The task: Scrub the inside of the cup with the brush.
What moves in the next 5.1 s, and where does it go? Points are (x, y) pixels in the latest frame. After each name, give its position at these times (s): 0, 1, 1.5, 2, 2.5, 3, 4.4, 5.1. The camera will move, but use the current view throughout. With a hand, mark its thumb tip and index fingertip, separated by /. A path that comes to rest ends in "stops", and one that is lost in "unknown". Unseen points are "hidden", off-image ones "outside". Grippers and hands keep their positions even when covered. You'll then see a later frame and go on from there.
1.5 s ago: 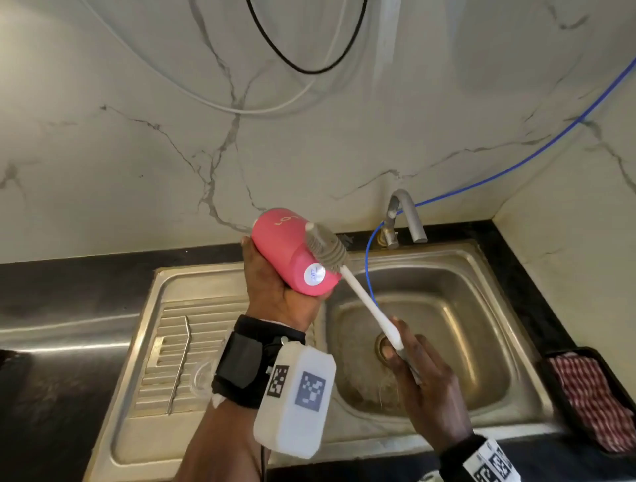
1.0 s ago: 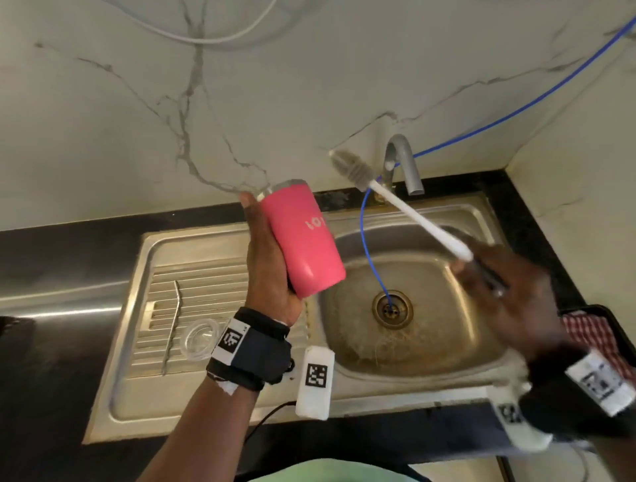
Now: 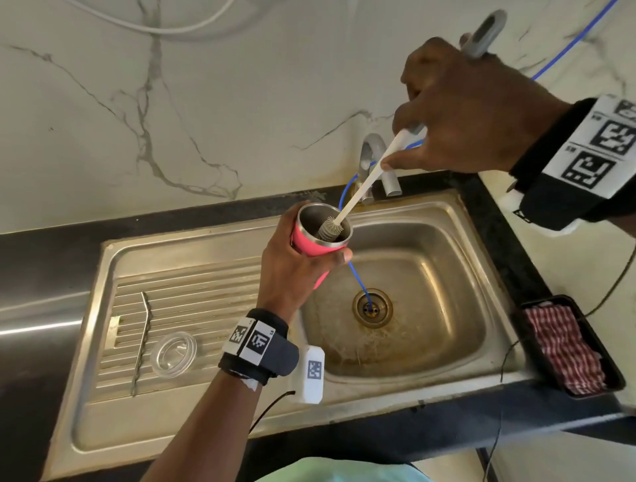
pink tumbler cup: (320, 244) (311, 258) (312, 260) (322, 258) (326, 256) (327, 257) (325, 275) (328, 275)
white and grey bottle brush: (397, 149) (397, 160) (396, 153) (370, 192) (358, 187) (359, 181) (373, 181) (380, 198)
left hand: (350, 255)/(317, 209) (340, 269)/(311, 227) (342, 272)/(315, 230) (350, 272)/(321, 228) (352, 273)/(322, 228) (352, 278)/(324, 231) (351, 290)/(328, 244) (352, 293)/(331, 244)
right hand: (388, 161)/(414, 134) (388, 183)/(410, 151) (384, 181)/(409, 145) (364, 207)/(386, 185) (352, 209)/(371, 197) (355, 196)/(372, 174) (364, 201)/(382, 171) (371, 219)/(387, 193)

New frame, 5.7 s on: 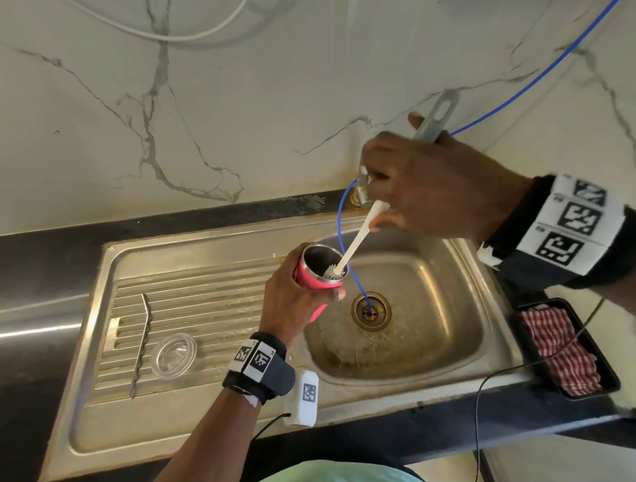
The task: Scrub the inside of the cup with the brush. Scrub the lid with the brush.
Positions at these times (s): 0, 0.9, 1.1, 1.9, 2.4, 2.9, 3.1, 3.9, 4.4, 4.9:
pink tumbler cup: (320, 279) (327, 280) (338, 275) (340, 280) (336, 282) (328, 280) (308, 285) (249, 276) (253, 285) (253, 285)
white and grey bottle brush: (383, 202) (370, 190) (360, 209) (375, 200) (384, 221) (381, 238) (390, 229) (334, 308) (340, 308) (348, 316)
left hand: (343, 296)/(322, 250) (348, 300)/(330, 253) (359, 302)/(336, 249) (361, 304)/(338, 247) (355, 307)/(335, 255) (348, 305)/(324, 254) (331, 303)/(306, 257) (274, 289)/(237, 258) (247, 315)/(221, 279) (202, 363)/(183, 325)
right hand: (377, 216)/(396, 193) (362, 212)/(381, 184) (360, 225)/(372, 209) (365, 219)/(381, 195) (383, 238)/(395, 214) (373, 254)/(390, 230) (380, 247)/(396, 226) (345, 327)/(343, 324) (358, 339)/(353, 333) (368, 350)/(361, 342)

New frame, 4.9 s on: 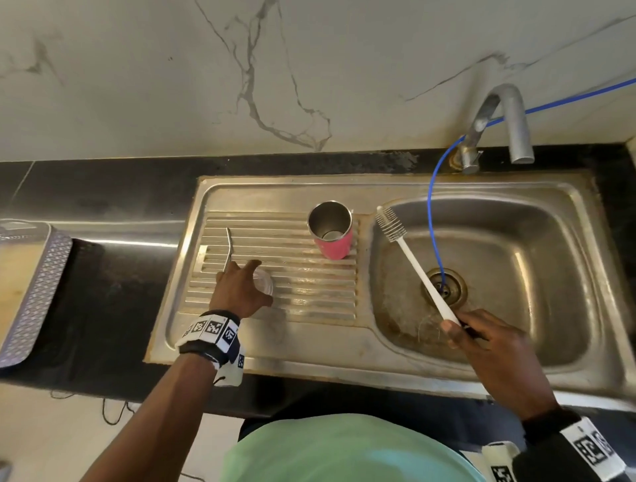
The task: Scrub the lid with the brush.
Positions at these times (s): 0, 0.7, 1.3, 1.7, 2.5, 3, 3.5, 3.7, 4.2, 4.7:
white and grey bottle brush: (432, 290) (453, 294) (464, 256) (450, 248) (422, 259) (415, 255) (417, 266) (421, 259) (422, 260) (425, 252)
clear round plastic lid: (259, 284) (335, 243) (329, 207) (312, 188) (276, 189) (251, 195) (258, 195) (272, 194) (256, 182) (271, 185)
left hand: (273, 301)/(259, 264) (336, 206)/(349, 217) (335, 160)/(355, 186) (321, 142)/(338, 168) (286, 135)/(312, 159) (279, 138)/(299, 161) (278, 142)/(309, 166) (291, 149)/(311, 170) (278, 138)/(305, 157) (291, 141)/(308, 153)
right hand: (449, 331)/(442, 321) (492, 323)/(477, 291) (499, 289)/(494, 254) (483, 269)/(479, 246) (453, 285)/(455, 264) (443, 284)/(451, 261) (438, 291)/(439, 270) (445, 276)/(448, 258) (448, 289)/(450, 267) (449, 275)/(456, 256)

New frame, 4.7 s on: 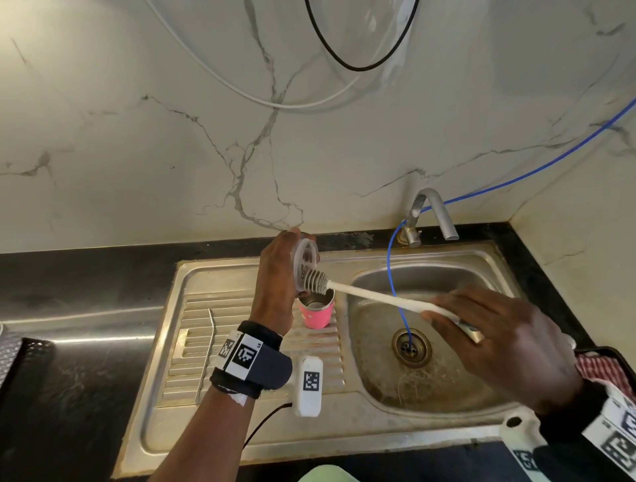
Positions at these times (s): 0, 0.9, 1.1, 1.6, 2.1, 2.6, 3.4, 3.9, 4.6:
white and grey bottle brush: (411, 304) (415, 287) (415, 299) (426, 288) (422, 288) (420, 305) (395, 315) (389, 312) (387, 312)
clear round plastic lid: (305, 264) (306, 274) (306, 273) (313, 273) (312, 271) (305, 270) (287, 242) (276, 235) (289, 247)
left hand: (301, 232)/(312, 240) (305, 244)/(312, 256) (301, 241)/(312, 252) (310, 246)/(318, 254) (306, 235)/(320, 249) (302, 236)/(311, 249) (267, 227)/(279, 235) (275, 223)/(280, 233) (294, 232)/(293, 239)
right hand: (432, 318)/(432, 305) (435, 299)/(439, 289) (432, 310)/(434, 300) (443, 298)/(448, 288) (441, 302)/(445, 291) (448, 324)/(442, 312) (417, 333)/(411, 323) (404, 327)/(403, 333) (400, 332)/(402, 337)

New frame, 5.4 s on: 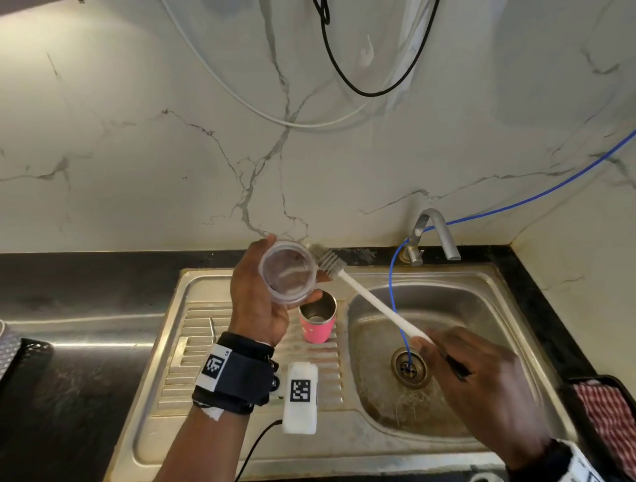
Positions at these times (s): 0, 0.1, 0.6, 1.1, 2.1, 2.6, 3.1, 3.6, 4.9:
white and grey bottle brush: (403, 324) (401, 337) (400, 326) (399, 334) (407, 329) (422, 320) (426, 322) (406, 315) (387, 328)
clear round plastic lid: (288, 272) (284, 271) (302, 280) (291, 266) (298, 265) (288, 264) (300, 272) (314, 278) (301, 243)
left hand: (272, 238)/(294, 245) (272, 237)/(287, 244) (292, 243)/(308, 252) (285, 234)/(296, 235) (288, 245)/(311, 239) (283, 247)/(312, 246) (297, 251)/(323, 256) (302, 250)/(322, 253) (272, 216)/(297, 228)
right hand: (420, 349)/(414, 342) (418, 360)/(412, 353) (420, 353)/(413, 347) (417, 356)/(407, 351) (424, 357)/(419, 345) (444, 340)/(440, 327) (448, 339)/(444, 325) (427, 335)/(425, 323) (400, 353)/(397, 344)

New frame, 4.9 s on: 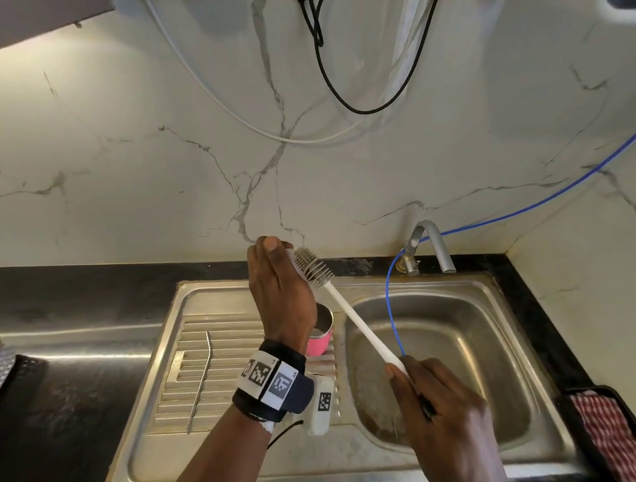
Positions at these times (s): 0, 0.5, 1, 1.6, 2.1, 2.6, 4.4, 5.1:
white and grey bottle brush: (382, 348) (381, 335) (377, 356) (399, 329) (406, 331) (410, 332) (399, 364) hidden
clear round plastic lid: (296, 263) (292, 272) (289, 279) (322, 295) (314, 295) (312, 298) (299, 284) (301, 285)
left hand: (267, 238)/(292, 248) (274, 239)/(292, 252) (265, 237)/(283, 248) (308, 272)/(332, 277) (301, 268)/(319, 277) (304, 271)/(318, 278) (296, 254)/(299, 264) (293, 260)/(300, 268)
right hand: (395, 374)/(392, 364) (392, 361)/(388, 354) (393, 384)/(390, 374) (408, 349)/(406, 346) (420, 359)/(414, 356) (426, 359)/(421, 355) (421, 386)/(418, 372) unknown

